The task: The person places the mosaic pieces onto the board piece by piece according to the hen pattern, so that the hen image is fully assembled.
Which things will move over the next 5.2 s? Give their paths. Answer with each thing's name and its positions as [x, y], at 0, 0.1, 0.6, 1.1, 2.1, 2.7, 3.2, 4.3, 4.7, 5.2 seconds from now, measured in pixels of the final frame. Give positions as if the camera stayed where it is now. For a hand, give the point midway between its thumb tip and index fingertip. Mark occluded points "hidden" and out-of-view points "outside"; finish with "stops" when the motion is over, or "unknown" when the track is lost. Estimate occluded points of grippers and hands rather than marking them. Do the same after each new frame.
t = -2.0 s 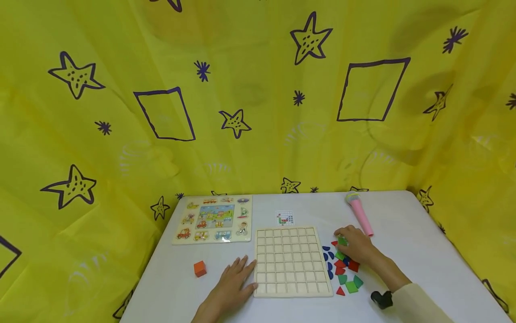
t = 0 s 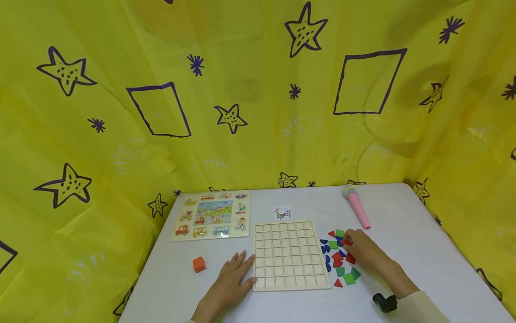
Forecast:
red quarter-circle mosaic piece: [346, 241] [347, 241] [349, 242] [349, 243] [275, 232] [267, 234] stops
right hand: [348, 246] [350, 244] [354, 244] [353, 244] [278, 233] [271, 237] [270, 237] [292, 232] [327, 230] [334, 233]

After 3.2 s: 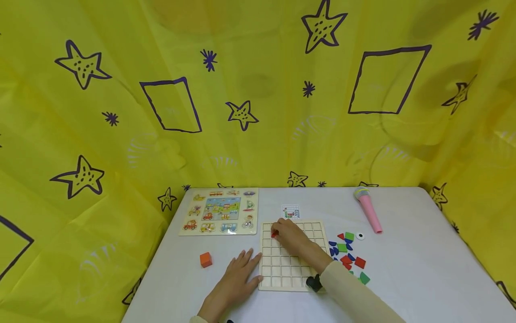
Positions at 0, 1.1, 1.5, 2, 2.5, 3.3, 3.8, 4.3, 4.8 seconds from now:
red triangle mosaic piece: [341, 236] [341, 236] [340, 234] [338, 233] [337, 234] [336, 234] [334, 232] stops
right hand: [277, 237] [300, 233] [337, 232] [343, 236] [342, 238] [340, 235] stops

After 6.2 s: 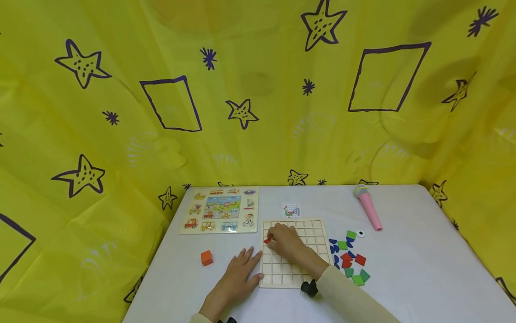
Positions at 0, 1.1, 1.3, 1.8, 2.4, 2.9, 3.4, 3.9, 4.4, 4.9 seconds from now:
white eye mosaic piece: [360, 233] [360, 233] [360, 233] [360, 233] [360, 233] [360, 233] [360, 233] [359, 228] [345, 219] [337, 225]
right hand: [271, 244] [271, 243] [271, 242] [273, 242] [287, 236] [339, 228] [367, 235] [362, 230] [347, 221] [340, 228]

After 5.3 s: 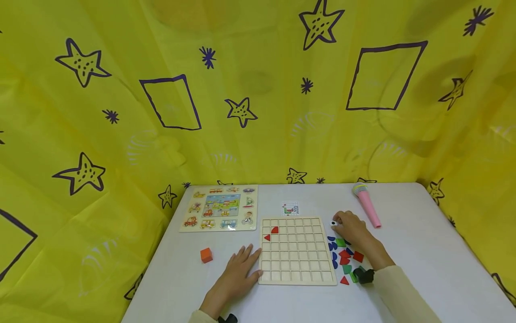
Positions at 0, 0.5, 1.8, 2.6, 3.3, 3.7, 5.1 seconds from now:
white eye mosaic piece: [334, 223] [330, 221] [275, 237] stops
right hand: [338, 226] [335, 222] [278, 240] [277, 239] [277, 239] [277, 239] [356, 232]

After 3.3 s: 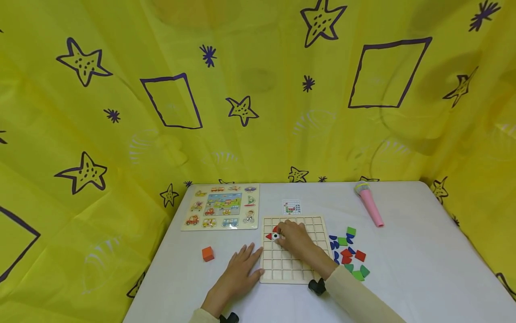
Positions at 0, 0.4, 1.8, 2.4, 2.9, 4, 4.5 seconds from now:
green square mosaic piece: hidden hidden [352, 229] [350, 227] [338, 226] [281, 246] [276, 246]
right hand: [279, 238] [279, 238] [358, 231] [352, 229] [341, 227] [282, 248] [280, 249]

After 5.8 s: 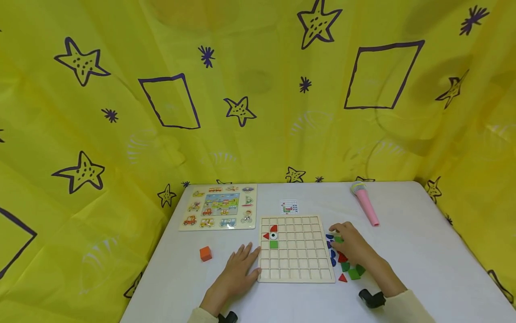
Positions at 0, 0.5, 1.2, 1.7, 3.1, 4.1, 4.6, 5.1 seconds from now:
green square mosaic piece: [339, 239] [338, 236] [334, 227] [313, 230] [273, 251] stops
right hand: [334, 239] [341, 237] [337, 229] [315, 232] [277, 258] [348, 258] [368, 266] [367, 263]

